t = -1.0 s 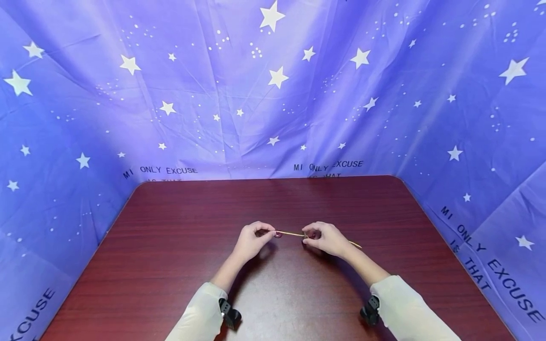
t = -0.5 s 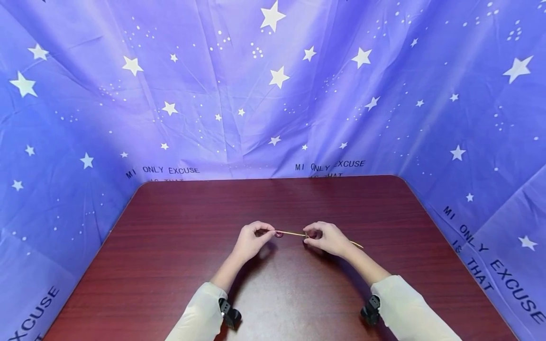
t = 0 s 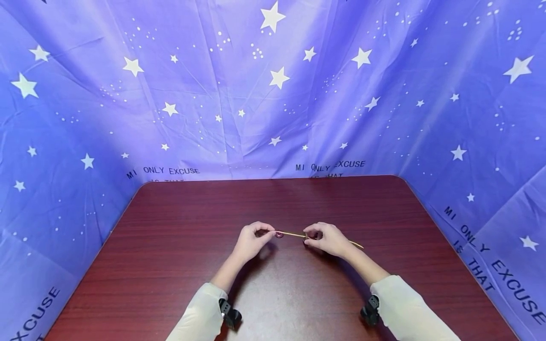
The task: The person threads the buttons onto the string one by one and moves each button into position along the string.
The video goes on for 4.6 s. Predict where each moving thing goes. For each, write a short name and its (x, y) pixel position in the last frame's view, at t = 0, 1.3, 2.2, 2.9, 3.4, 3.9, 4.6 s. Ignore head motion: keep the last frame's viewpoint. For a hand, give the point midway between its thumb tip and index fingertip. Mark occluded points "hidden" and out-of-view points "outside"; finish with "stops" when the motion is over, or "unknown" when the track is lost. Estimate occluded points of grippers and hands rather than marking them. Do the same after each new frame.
yellow string with threaded buttons: (306, 237) (306, 236) (306, 237) (303, 238) (330, 237) stops
right hand: (309, 240) (308, 239) (310, 240) (302, 232) (286, 231) (282, 235) (284, 236)

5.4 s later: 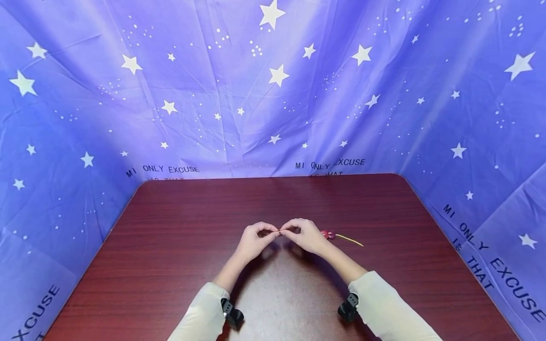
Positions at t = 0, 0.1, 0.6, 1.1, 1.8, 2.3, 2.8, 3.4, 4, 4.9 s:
dark red button: (279, 232) (279, 232) (279, 232) (279, 232) (279, 231) (279, 230) (278, 230) (275, 228) (271, 223) (271, 222)
left hand: (282, 235) (282, 235) (281, 234) (279, 234) (284, 232) (284, 232) (283, 234) (280, 228) (277, 225) (277, 224)

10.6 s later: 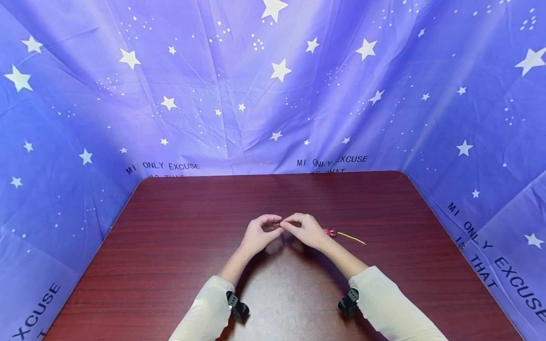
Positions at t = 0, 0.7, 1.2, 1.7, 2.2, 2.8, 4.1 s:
yellow string with threaded buttons: (329, 232) (329, 232) (329, 232) (328, 232) (329, 232) (332, 232) (301, 228)

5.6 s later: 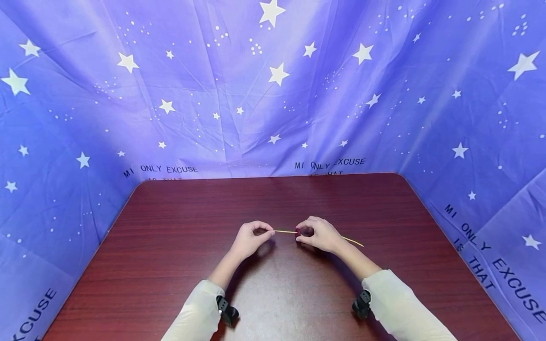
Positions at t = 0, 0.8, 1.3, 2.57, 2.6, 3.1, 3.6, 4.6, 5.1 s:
yellow string with threaded buttons: (305, 234) (307, 235) (307, 236) (308, 237) (309, 237) (312, 238) (314, 237) (306, 238) (292, 231)
dark red button: (298, 232) (300, 234) (300, 235) (298, 240) (298, 240) (299, 241) (299, 240) (290, 240) (276, 233)
left hand: (276, 234) (276, 235) (275, 237) (276, 238) (276, 238) (275, 237) (274, 237) (262, 234) (247, 231)
right hand: (301, 236) (302, 238) (302, 239) (305, 239) (306, 239) (320, 233) (340, 236) (337, 234) (326, 230)

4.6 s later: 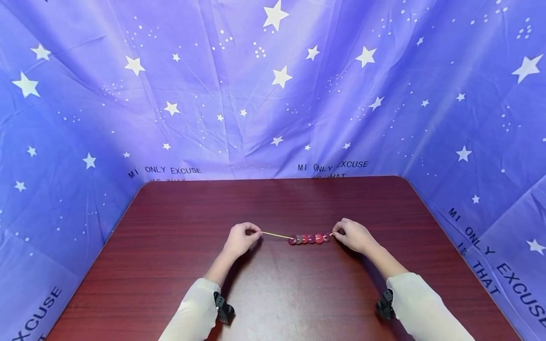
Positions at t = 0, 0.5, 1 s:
yellow string with threaded buttons: (308, 240) (294, 232) (288, 231)
dark red button: (292, 242) (278, 234) (272, 233)
left hand: (264, 235) (249, 232) (244, 231)
right hand: (339, 236) (328, 232) (321, 231)

